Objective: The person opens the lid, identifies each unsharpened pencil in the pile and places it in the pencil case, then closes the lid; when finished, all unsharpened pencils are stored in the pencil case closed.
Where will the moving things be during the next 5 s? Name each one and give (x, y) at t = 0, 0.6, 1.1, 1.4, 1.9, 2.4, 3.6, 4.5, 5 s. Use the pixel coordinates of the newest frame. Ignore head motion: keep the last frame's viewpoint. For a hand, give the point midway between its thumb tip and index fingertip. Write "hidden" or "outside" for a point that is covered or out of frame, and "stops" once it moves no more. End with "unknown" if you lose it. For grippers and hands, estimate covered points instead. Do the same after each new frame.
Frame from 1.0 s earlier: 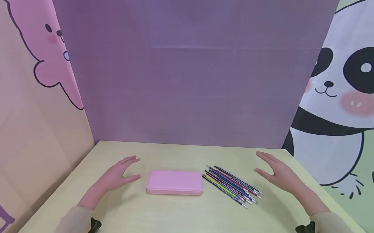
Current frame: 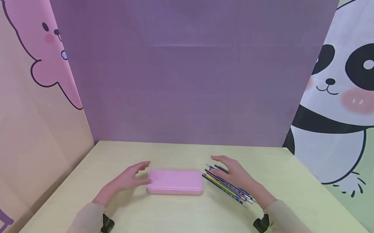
left hand: (159, 169) (163, 174) (162, 177) (162, 175) (163, 172) stops
right hand: (217, 163) (199, 168) (192, 174) (188, 175) (189, 174) (189, 173) (190, 172) (188, 171) (191, 172)

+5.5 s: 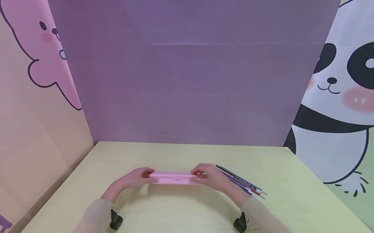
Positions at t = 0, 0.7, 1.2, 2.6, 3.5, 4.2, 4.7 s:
right hand: (198, 175) (206, 179) (207, 174) (209, 162) (206, 172) (208, 174) (208, 175)

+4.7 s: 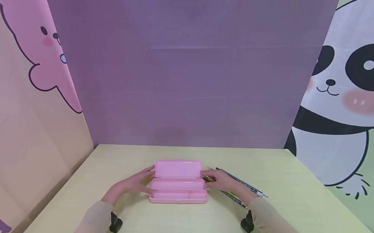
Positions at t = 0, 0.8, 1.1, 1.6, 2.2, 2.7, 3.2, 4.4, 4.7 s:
dark blue unsharpened pencil: (241, 182) (241, 182) (241, 182) (241, 182) (241, 182) (241, 182) (241, 182) (243, 169) (241, 167)
right hand: (208, 178) (216, 170) (222, 169) (236, 168) (248, 175) (255, 180) (257, 183) (260, 174) (258, 171)

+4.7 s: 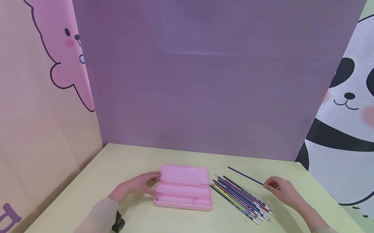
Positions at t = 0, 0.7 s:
dark blue unsharpened pencil: (250, 178) (235, 175)
right hand: (268, 183) (254, 177)

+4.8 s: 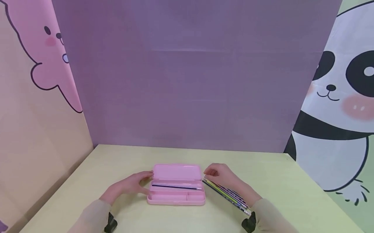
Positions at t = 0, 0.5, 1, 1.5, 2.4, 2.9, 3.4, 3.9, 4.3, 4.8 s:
black unsharpened pencil: (238, 185) (238, 185) (238, 185) (238, 185) (240, 184) (240, 184) (239, 179) (234, 177) (229, 177) (223, 177)
right hand: (211, 174) (226, 171) (239, 175) (249, 181) (252, 186) (254, 187) (254, 183) (249, 179) (245, 179) (239, 179)

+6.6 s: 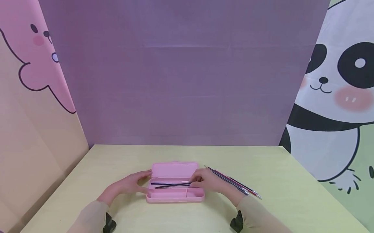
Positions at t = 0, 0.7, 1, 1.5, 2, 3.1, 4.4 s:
right hand: (197, 182) (195, 185) (195, 184) (197, 182) (199, 178) (222, 172) (246, 182)

